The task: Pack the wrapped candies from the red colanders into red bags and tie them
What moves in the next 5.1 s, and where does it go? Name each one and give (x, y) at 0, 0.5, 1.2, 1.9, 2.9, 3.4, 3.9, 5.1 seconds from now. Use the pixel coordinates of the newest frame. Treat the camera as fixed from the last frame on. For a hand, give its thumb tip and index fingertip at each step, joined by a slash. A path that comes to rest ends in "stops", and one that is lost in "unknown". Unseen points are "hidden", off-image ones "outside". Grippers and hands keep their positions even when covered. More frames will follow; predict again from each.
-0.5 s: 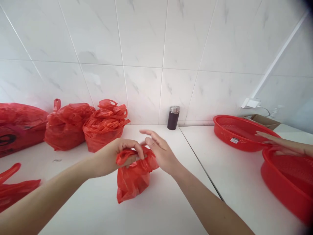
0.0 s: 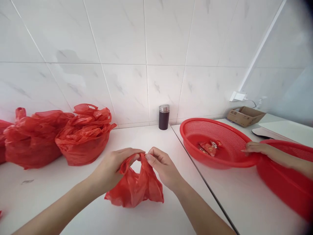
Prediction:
small filled red plastic bag: (134, 186) (143, 160) (142, 168) (137, 175) (137, 178) (137, 178) (131, 174) (137, 167)
left hand: (136, 161)/(146, 157) (113, 155)/(116, 162) (126, 150)/(132, 149) (125, 158)/(127, 158) (127, 160)/(128, 163) (128, 157)/(128, 162) (119, 154)/(121, 159) (134, 159)/(132, 161)
right hand: (145, 155)/(148, 164) (163, 143)/(161, 152) (155, 155)/(158, 154) (154, 159)/(156, 157) (153, 165)/(153, 162) (151, 161)/(153, 158) (149, 165)/(142, 162) (153, 157)/(161, 142)

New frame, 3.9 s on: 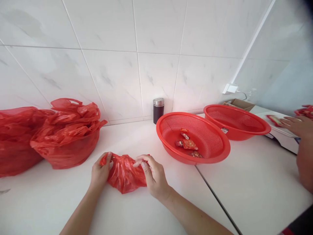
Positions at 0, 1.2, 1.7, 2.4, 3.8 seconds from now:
small filled red plastic bag: (125, 174) (131, 166) (120, 177) (110, 203) (109, 189)
left hand: (111, 152)/(114, 158) (127, 157)/(125, 160) (123, 163)/(114, 166) (110, 183)/(114, 183) (98, 180)/(99, 181)
right hand: (144, 164)/(136, 161) (147, 155)/(156, 138) (139, 166)/(142, 170) (130, 174)/(127, 181) (130, 176)/(131, 169)

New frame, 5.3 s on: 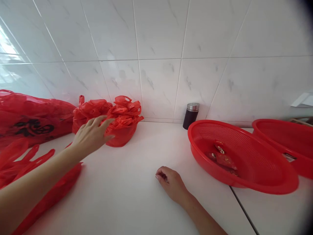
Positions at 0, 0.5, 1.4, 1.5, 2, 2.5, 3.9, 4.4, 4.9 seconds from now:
bundle of spare red plastic bags: (122, 122) (130, 124) (137, 129) (137, 128) (134, 125) stops
thin red plastic bag: hidden hidden (157, 143) (159, 149) (177, 170) (204, 191) (155, 181) (179, 205) (183, 214)
left hand: (112, 132)/(111, 120) (138, 120)/(141, 116) (144, 129)/(149, 118) (143, 127)/(147, 117) (149, 127)/(152, 116) (201, 194)/(205, 190) (125, 153)/(126, 158) (167, 191)/(171, 185) (156, 187)/(164, 188)
right hand: (159, 175)/(157, 180) (162, 172)/(159, 171) (165, 165)/(163, 170) (170, 180)/(170, 188) (217, 216)/(211, 215) (236, 232)/(237, 204) (199, 200)/(194, 188) (192, 215)/(184, 197) (194, 213)/(181, 197)

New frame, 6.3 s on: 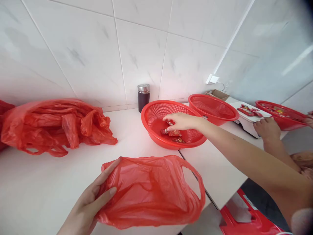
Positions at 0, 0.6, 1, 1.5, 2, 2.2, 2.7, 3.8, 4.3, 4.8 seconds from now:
thin red plastic bag: (149, 191) (146, 182) (141, 184) (140, 181) (140, 181) (140, 181) (129, 182) hidden hidden (132, 188)
small red candy box: (174, 133) (156, 130) (151, 169) (151, 169) (151, 169) (151, 169) (151, 169) (151, 169) (151, 169) hidden
dark red candy packets with white labels: (171, 128) (171, 128) (171, 128) (171, 128) (165, 125) (158, 119) (126, 179) stops
dark red candy packet with gold print: (179, 140) (179, 140) (179, 140) (179, 140) (179, 140) (179, 140) (179, 140) hidden (179, 124) (134, 176)
right hand: (168, 132)/(163, 122) (156, 133)/(154, 137) (152, 143)/(146, 136) (166, 133)/(163, 120) (163, 129)/(163, 128) (151, 124)/(152, 123) (142, 179)/(135, 168) unknown

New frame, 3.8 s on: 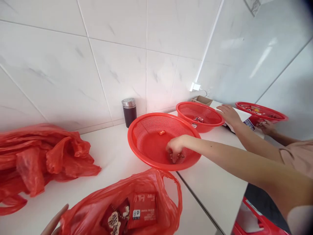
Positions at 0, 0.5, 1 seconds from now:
dark red candy packet with gold print: hidden (169, 139) (113, 234)

